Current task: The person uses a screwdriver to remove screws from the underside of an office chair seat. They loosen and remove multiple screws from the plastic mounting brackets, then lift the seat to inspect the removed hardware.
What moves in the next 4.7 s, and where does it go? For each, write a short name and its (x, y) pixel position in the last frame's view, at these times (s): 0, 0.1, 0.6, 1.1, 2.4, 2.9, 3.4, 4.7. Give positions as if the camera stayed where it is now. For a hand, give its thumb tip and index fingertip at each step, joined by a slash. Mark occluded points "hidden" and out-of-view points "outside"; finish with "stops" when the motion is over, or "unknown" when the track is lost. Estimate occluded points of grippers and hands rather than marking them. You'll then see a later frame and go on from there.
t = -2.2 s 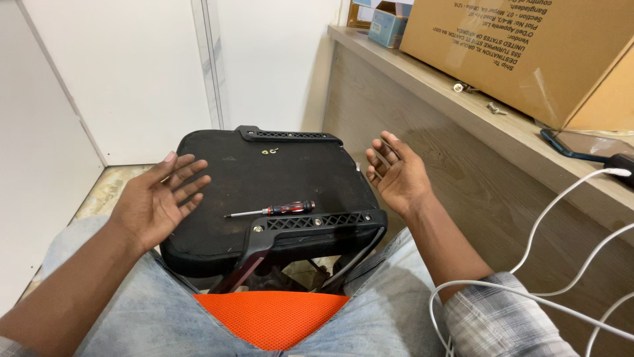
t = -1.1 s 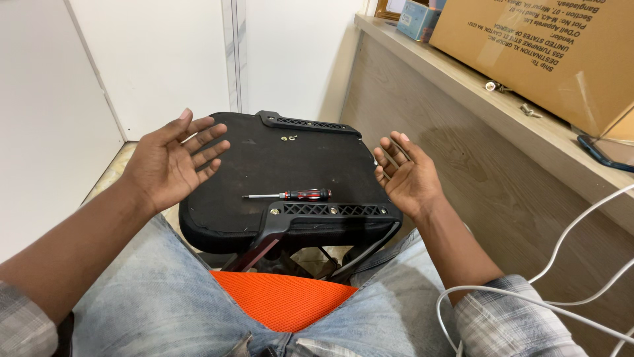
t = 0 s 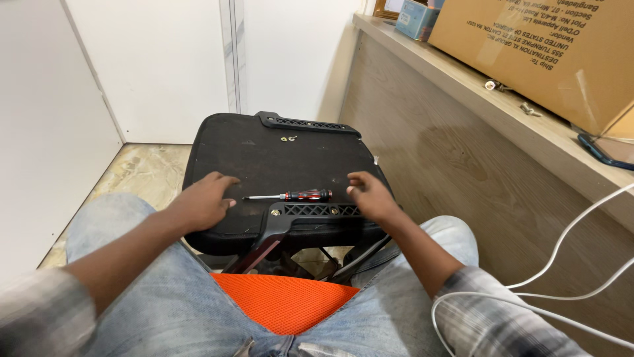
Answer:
red and black screwdriver: (291, 195) (291, 195) (292, 198) (288, 196) (324, 181) (311, 180) (309, 192) (289, 169)
left hand: (234, 202)/(236, 180) (239, 204)/(240, 185) (252, 212)/(245, 206) (245, 200)/(245, 195) (216, 198)/(191, 194) (280, 212)/(273, 204) (280, 214)/(275, 215) (282, 215)/(277, 212)
right hand: (347, 188)/(349, 175) (337, 192)/(340, 175) (319, 203)/(321, 191) (319, 202)/(321, 190) (346, 187)/(348, 181) (331, 170)/(348, 142) (318, 170)/(325, 147) (274, 156)/(289, 124)

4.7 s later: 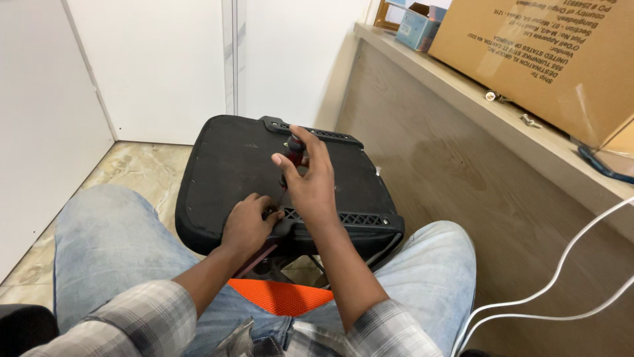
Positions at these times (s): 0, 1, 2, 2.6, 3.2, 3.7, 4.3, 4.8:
red and black screwdriver: (291, 164) (285, 159) (290, 165) (284, 167) (279, 170) (280, 175) (291, 170) (290, 167)
left hand: (280, 214)/(274, 212) (284, 183)/(278, 168) (280, 208)/(279, 202) (278, 206)/(277, 205) (282, 208)/(275, 204) (282, 210)/(277, 206) stops
right hand: (275, 154)/(291, 123) (275, 160)/(283, 132) (279, 163)/(289, 125) (265, 165)/(287, 135) (274, 157)/(277, 129) (278, 153)/(280, 126) (286, 163)/(301, 136) (279, 158)/(286, 130)

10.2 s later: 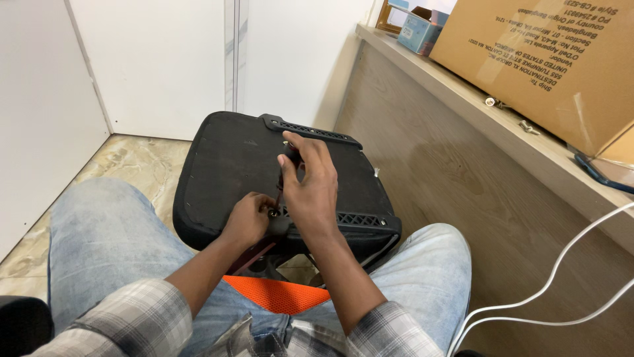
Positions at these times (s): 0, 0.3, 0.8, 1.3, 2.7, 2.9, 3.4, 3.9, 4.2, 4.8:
right hand: (281, 160)/(285, 134) (278, 158)/(289, 133) (286, 163)/(291, 137) (287, 155)/(296, 130) (271, 168)/(288, 141) (280, 160)/(285, 135) (290, 164)/(296, 138) (271, 169)/(283, 139) (270, 168)/(279, 134) (281, 166)/(285, 135)

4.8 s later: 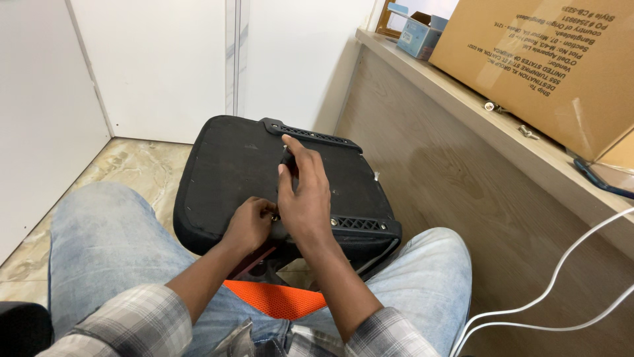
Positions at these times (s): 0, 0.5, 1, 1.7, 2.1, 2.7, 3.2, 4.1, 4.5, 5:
right hand: (282, 169)/(286, 138) (287, 165)/(296, 134) (281, 167)/(295, 139) (276, 171)/(289, 145) (269, 168)/(281, 141) (285, 170)/(295, 137) (281, 171)/(299, 137) (274, 172)/(289, 140) (276, 171)/(290, 143) (282, 169)/(287, 145)

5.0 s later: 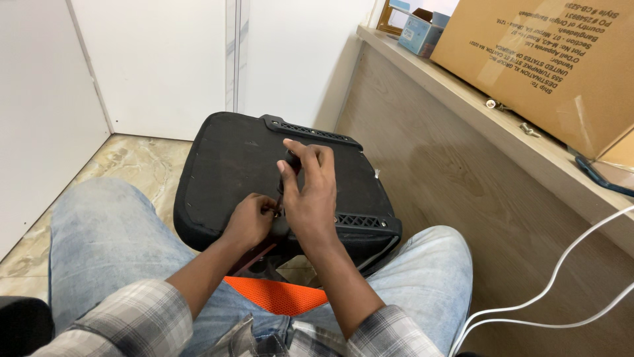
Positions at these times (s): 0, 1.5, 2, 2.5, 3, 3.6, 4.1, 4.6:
left hand: (269, 211)/(274, 207) (284, 191)/(279, 183) (285, 191)/(283, 179) (284, 187)/(279, 170) (283, 186)/(284, 168) (284, 184)/(279, 171) (283, 181)/(283, 166) (290, 180)/(292, 166)
right hand: (282, 165)/(287, 141) (274, 165)/(278, 142) (275, 166)/(278, 143) (277, 164)/(280, 141) (281, 161)/(283, 136) (276, 163)/(284, 143) (279, 161)/(291, 142) (299, 154)/(308, 138)

